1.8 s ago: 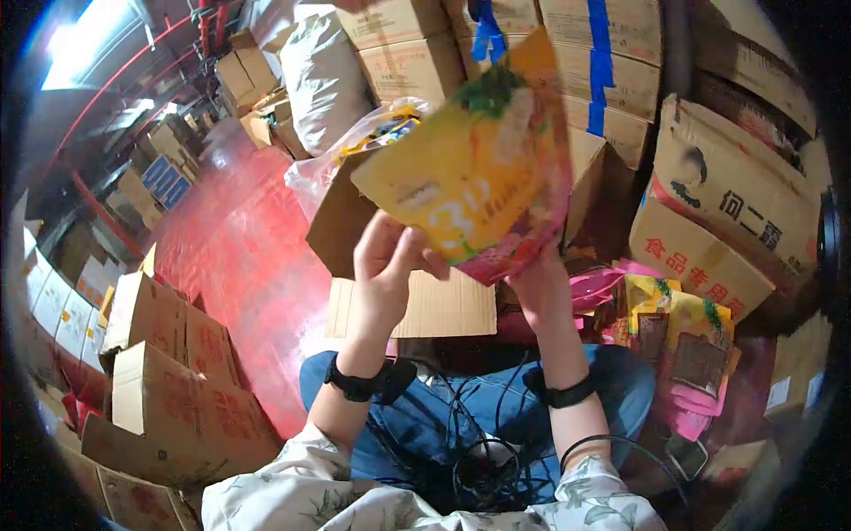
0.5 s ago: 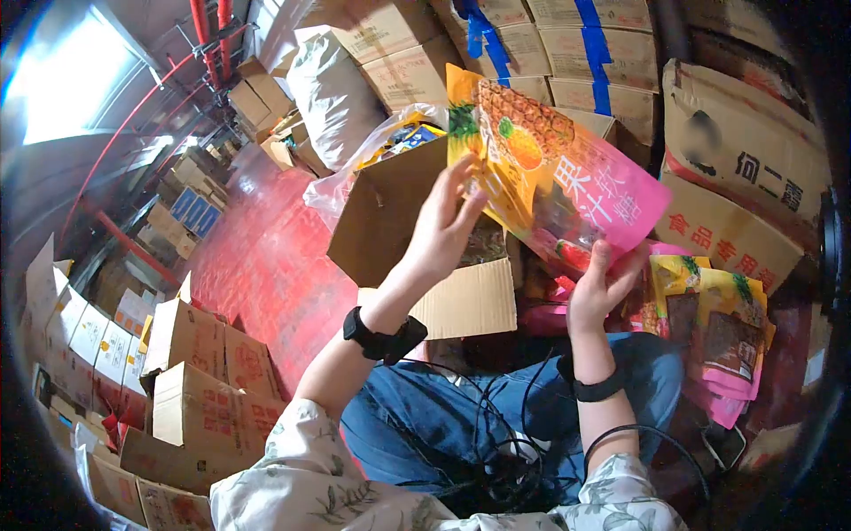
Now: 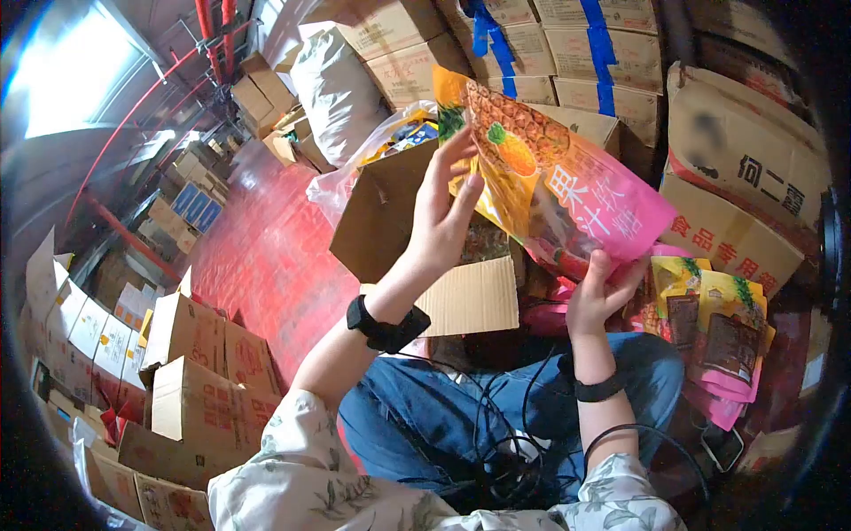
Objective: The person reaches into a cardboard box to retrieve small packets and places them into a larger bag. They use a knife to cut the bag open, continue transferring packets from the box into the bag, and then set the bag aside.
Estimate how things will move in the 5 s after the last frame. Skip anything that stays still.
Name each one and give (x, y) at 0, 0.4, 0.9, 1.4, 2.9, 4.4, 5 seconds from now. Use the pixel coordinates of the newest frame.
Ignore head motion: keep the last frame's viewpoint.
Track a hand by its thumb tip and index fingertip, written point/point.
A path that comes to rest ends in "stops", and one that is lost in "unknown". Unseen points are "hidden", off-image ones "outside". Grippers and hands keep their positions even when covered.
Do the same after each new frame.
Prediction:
yellow and pink candy pouch: (548, 179) (522, 217) (501, 235) (504, 217) (600, 225) (552, 187) (519, 231)
left hand: (475, 171)/(471, 136) (478, 251)/(494, 224) (466, 291)/(490, 264) (462, 195)/(461, 186) (504, 350)/(504, 346) (465, 176)/(474, 162) (513, 268)/(531, 249)
right hand: (598, 247)/(630, 229) (590, 238)/(605, 221) (575, 231)/(585, 221) (586, 219)/(591, 214) (639, 216)/(632, 211) (619, 208)/(622, 210) (587, 218)/(597, 211)

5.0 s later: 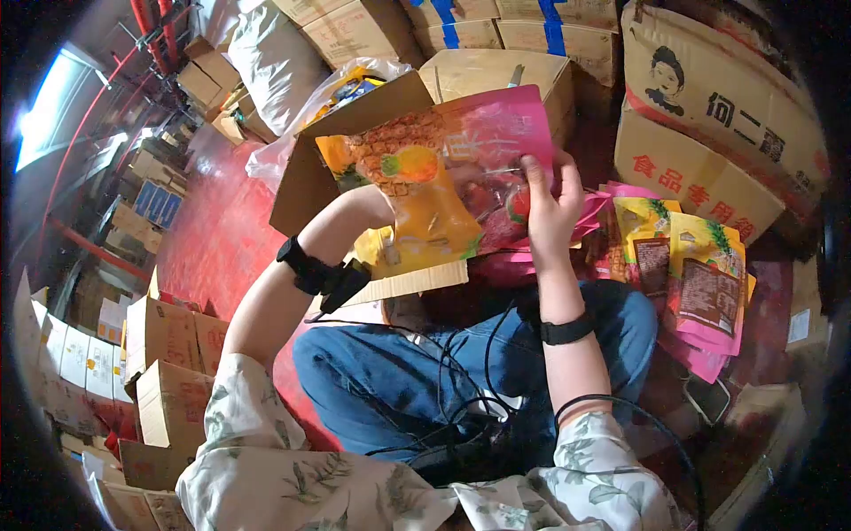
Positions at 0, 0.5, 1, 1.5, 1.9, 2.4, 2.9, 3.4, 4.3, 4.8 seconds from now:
yellow and pink candy pouch: (449, 179) (453, 157) (478, 125) (477, 146) (448, 188) (452, 166) (483, 131) (471, 143) (444, 193) (447, 181)
left hand: (447, 220)/(468, 197) (404, 133)/(409, 110) (352, 158)/(357, 146) (407, 143)/(422, 136) (429, 230)/(444, 214) (417, 160)/(421, 116) (316, 131)/(321, 120) (345, 131)/(344, 119) (426, 240)/(443, 207) (437, 215)/(447, 167)
right hand: (526, 157)/(539, 150) (541, 151)/(547, 144) (572, 147)/(569, 147) (561, 151)/(565, 149) (536, 157)/(539, 151) (547, 150)/(547, 148) (584, 149)/(573, 151) (575, 148)/(571, 147) (538, 174)/(550, 161) (554, 162)/(553, 157)

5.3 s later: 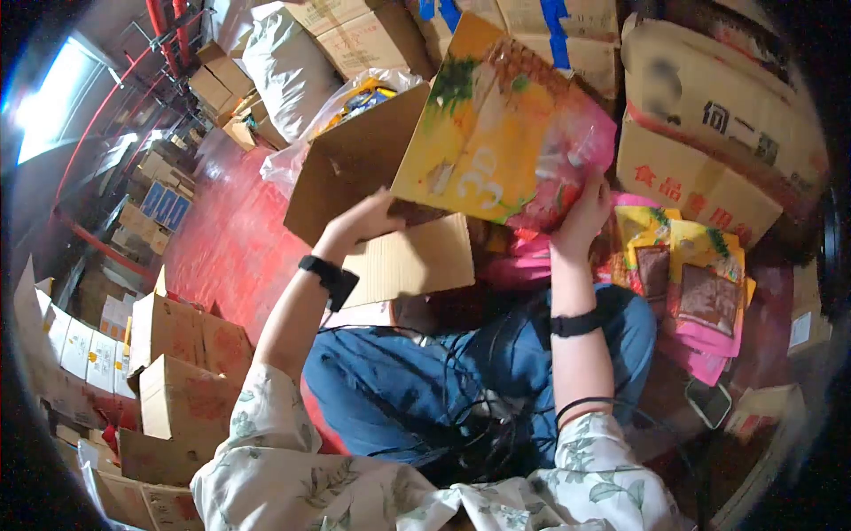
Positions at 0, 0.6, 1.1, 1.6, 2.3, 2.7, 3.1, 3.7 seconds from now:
yellow and pink candy pouch: (503, 133) (479, 162) (438, 203) (477, 165) (432, 114) (391, 163) (402, 165) (418, 175)
left hand: (395, 205)/(406, 183) (421, 162)/(441, 145) (464, 245)/(483, 219) (351, 169)/(360, 148) (483, 233)/(478, 208) (424, 247)/(428, 235) (434, 246)/(437, 238) (430, 270)/(431, 255)
right hand: (599, 167)/(583, 166) (570, 168)/(569, 166) (530, 179)/(532, 171) (574, 167)/(565, 164) (505, 191)/(511, 180) (432, 231)/(442, 213) (460, 223)/(488, 193) (504, 230)/(512, 211)

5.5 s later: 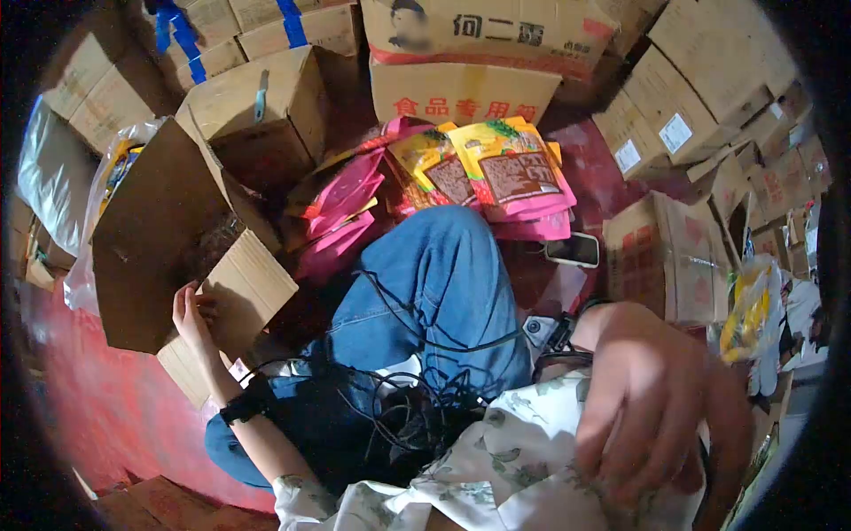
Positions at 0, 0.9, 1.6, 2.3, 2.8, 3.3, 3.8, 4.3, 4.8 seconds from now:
yellow and pink candy pouch: (512, 169) (510, 165) (487, 75) (253, 291) (277, 282) (267, 293) stops
small knife with light blue handle: (261, 97) (261, 97) (261, 97) (263, 98) (266, 87) (273, 68) (229, 276) (222, 287) (263, 215)
left hand: (188, 288)/(195, 281) (190, 287)/(196, 282) (234, 288)/(220, 260) (196, 296)/(196, 282) (229, 284)/(224, 276) (209, 304)/(212, 301) stops
right hand: (713, 417)/(711, 431) (519, 205)/(506, 168) (552, 154)/(563, 120) (272, 107)/(253, 89) (258, 113)/(251, 106) (267, 90)/(266, 101) (215, 286)/(235, 254) (212, 296)/(230, 267) (258, 217)/(280, 191)

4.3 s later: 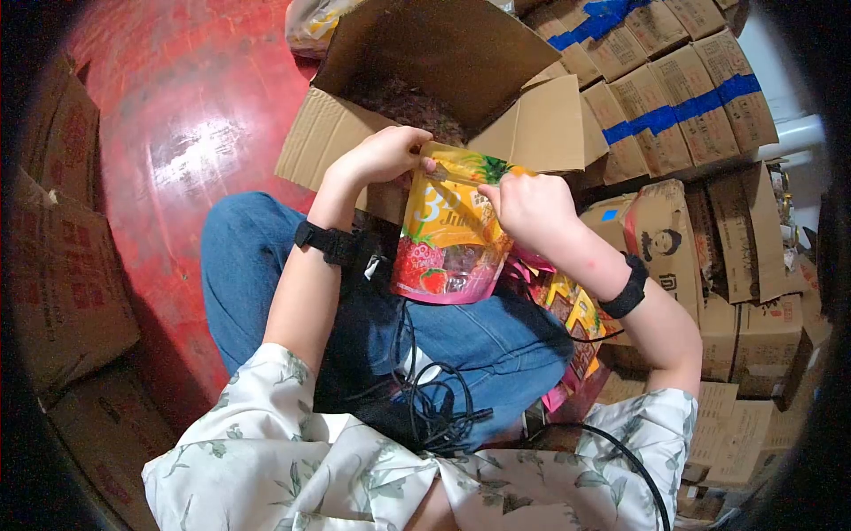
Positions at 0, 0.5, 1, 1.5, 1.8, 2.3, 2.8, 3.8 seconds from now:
yellow and pink candy pouch: (453, 226) (457, 225) (464, 227) (466, 225) (467, 224) (461, 229) (462, 227) (501, 247)
small knife with light blue handle: (468, 183) (536, 205) (582, 211) (602, 173) (577, 131) stops
left hand: (434, 167)/(426, 156) (435, 166)/(427, 159) (435, 164)/(422, 161) (433, 157)/(413, 152) (437, 157)/(420, 156) (439, 155)/(428, 160) (442, 164)/(440, 161) (511, 198)/(514, 194)
right hand: (485, 190)/(514, 203) (547, 210)/(570, 224) (607, 217)/(614, 244) (596, 174)/(596, 182) (610, 130)/(615, 126) (472, 177)/(468, 180) (461, 214)/(463, 206) (544, 201)/(547, 182)

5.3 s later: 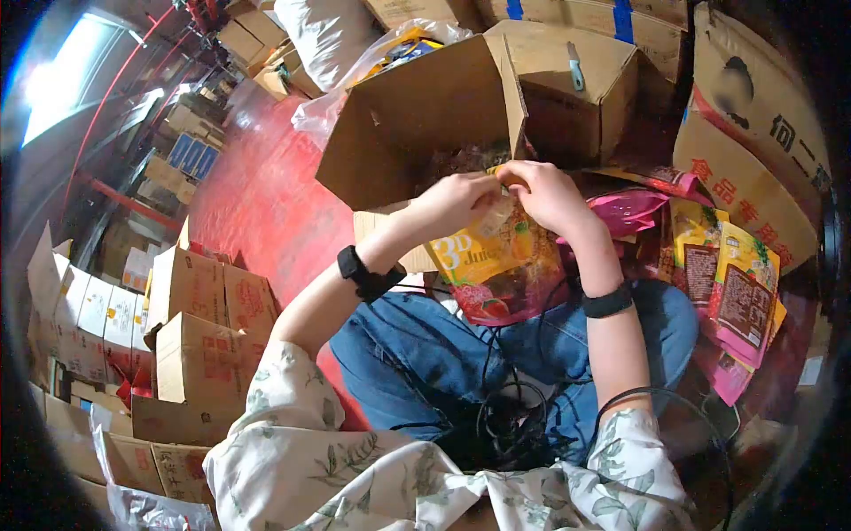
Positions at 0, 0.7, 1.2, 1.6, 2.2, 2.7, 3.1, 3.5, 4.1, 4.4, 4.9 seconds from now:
yellow and pink candy pouch: (495, 255) (476, 251) (470, 251) (477, 255) (468, 258) (467, 251) (466, 250) (471, 253) (462, 267) (449, 258) (455, 257)
small clear candy packet: (496, 214) (472, 220) hidden hidden hidden hidden hidden hidden hidden hidden hidden
left hand: (482, 205)/(495, 198) (474, 198)/(473, 196) (424, 200)/(425, 190) (466, 208)/(469, 206) (471, 246)/(484, 234) (409, 121)/(412, 110) (435, 175)/(437, 165) (466, 207)/(469, 202) (455, 249)/(466, 247) (451, 247)/(472, 237) (387, 137)/(392, 133)
right hand: (512, 184)/(504, 177) (503, 194)/(494, 186) (499, 194)/(490, 186) (499, 193)/(493, 185) (483, 209)/(478, 201) (498, 197)/(493, 188) (493, 195)/(487, 191) (492, 195)/(488, 188) (462, 224)/(464, 214) (473, 212)/(469, 205) (486, 201)/(480, 195)

